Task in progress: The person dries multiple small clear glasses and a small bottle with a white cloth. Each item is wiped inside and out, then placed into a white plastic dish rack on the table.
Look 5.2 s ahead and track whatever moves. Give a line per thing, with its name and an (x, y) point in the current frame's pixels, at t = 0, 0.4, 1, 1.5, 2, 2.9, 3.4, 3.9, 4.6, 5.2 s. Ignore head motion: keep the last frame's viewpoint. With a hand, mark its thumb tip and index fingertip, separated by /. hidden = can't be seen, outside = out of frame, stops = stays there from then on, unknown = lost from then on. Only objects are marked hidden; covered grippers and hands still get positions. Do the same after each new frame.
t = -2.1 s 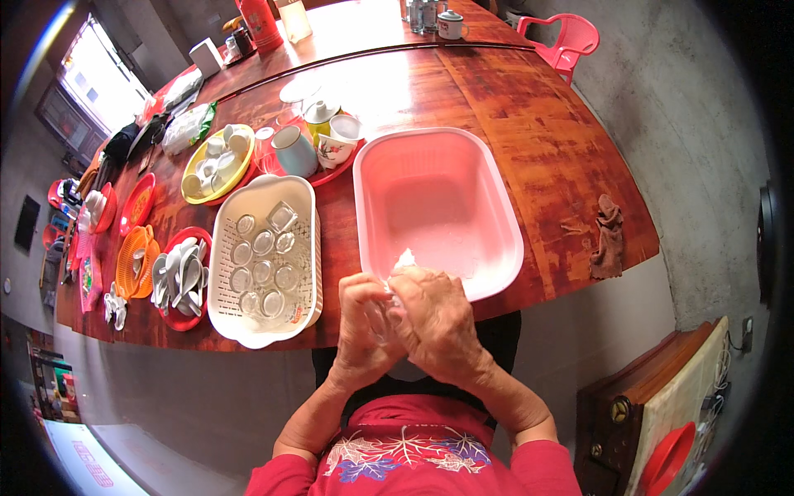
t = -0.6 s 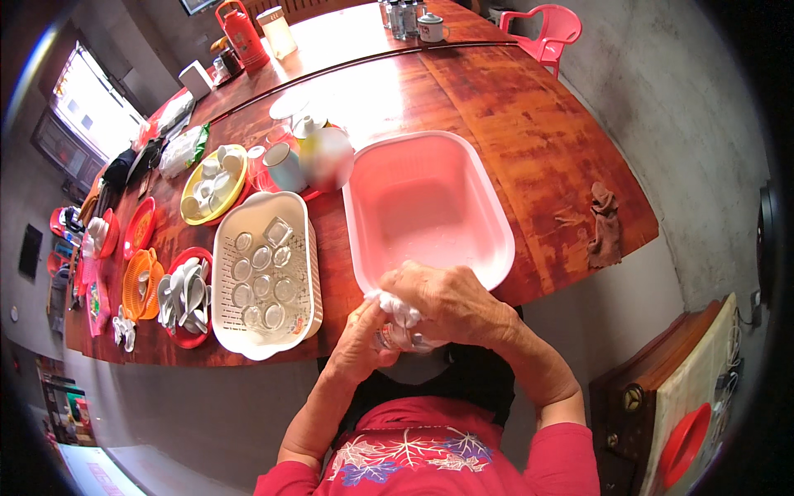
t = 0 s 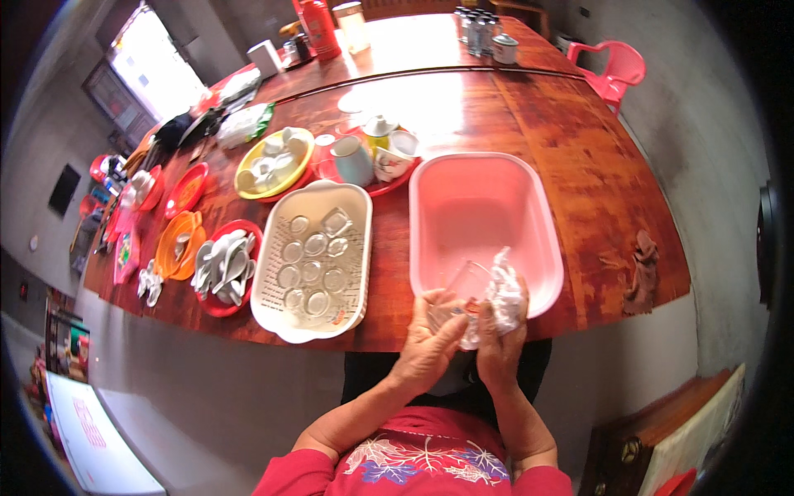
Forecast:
clear drinking glass: (462, 295) (461, 296) (305, 223) (309, 209) (308, 204) (325, 205) stops
white cloth: (502, 295) (484, 318) (470, 354) (472, 344) (477, 340) (517, 353) (527, 322) (561, 337) (568, 347) (568, 326)
pink plastic basin: (484, 231) (484, 231) (484, 231) (484, 231) (484, 231) (484, 231) (478, 235) (507, 248) (505, 255) (517, 241)
left hand: (457, 313)/(443, 290) (458, 315)/(437, 289) (323, 233)/(290, 221) (314, 219)/(302, 191) (314, 225)/(315, 194) (320, 218)/(315, 183) (375, 290)/(371, 256) (351, 316)/(345, 290) (447, 299)/(451, 295) (471, 303)/(479, 291)
right hand: (479, 307)/(504, 277) (464, 330)/(473, 305) (463, 368)/(459, 346) (466, 361)/(466, 334) (475, 355)/(474, 324) (523, 347)/(516, 336) (533, 290)/(535, 283) (563, 315)/(562, 307) (563, 332)/(578, 307) (566, 302)/(569, 301)

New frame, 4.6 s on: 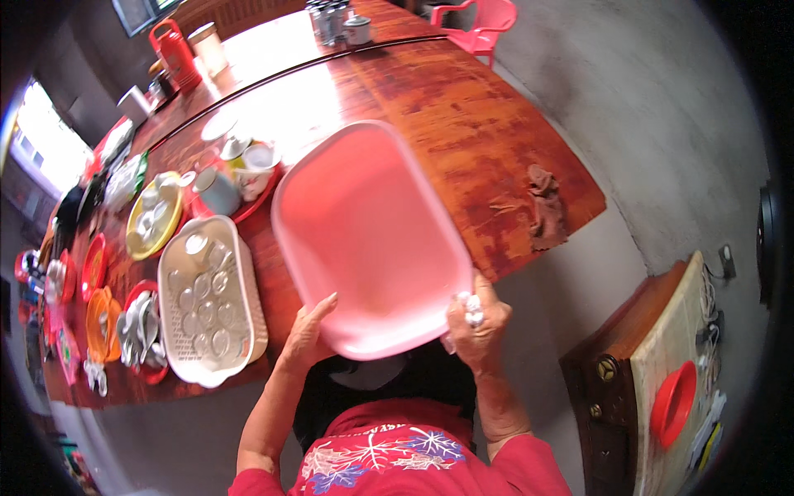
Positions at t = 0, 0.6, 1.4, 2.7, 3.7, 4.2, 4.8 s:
clear drinking glass: (196, 247) (196, 247) (196, 247) (196, 247) (326, 106) (317, 84) (317, 82)
white cloth: (469, 311) (466, 288) (520, 176) (456, 253) (444, 267) (448, 269) (451, 267)
pink plastic basin: (371, 241) (380, 222) (493, 112) stops
white plastic dish rack with glasses: (210, 300) (210, 300) (210, 300) (214, 313) (339, 145) (331, 110) (326, 108)
left hand: (332, 302)/(339, 295) (354, 299)/(360, 283) (212, 379)/(183, 364) (239, 385)/(233, 362) (348, 194)/(341, 191) (339, 136)/(335, 145) (231, 223)/(236, 236)
right hand: (456, 298)/(465, 268) (453, 266)/(459, 262) (524, 152)/(524, 155) (452, 252)/(456, 241) (442, 267)/(448, 256) (446, 275)/(451, 261) (448, 268)/(453, 258)

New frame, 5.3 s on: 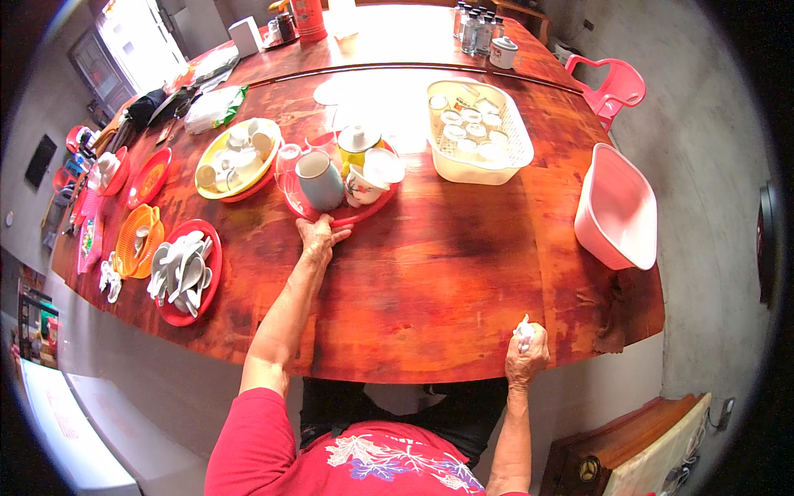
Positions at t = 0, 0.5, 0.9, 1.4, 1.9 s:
round red tray with cups: (339, 181) (376, 240) (414, 285) (427, 299) (427, 299)
left hand: (330, 214)/(316, 214) (350, 280)/(336, 271) (388, 333)/(370, 322) (385, 351)/(376, 350) (373, 305)/(372, 251)

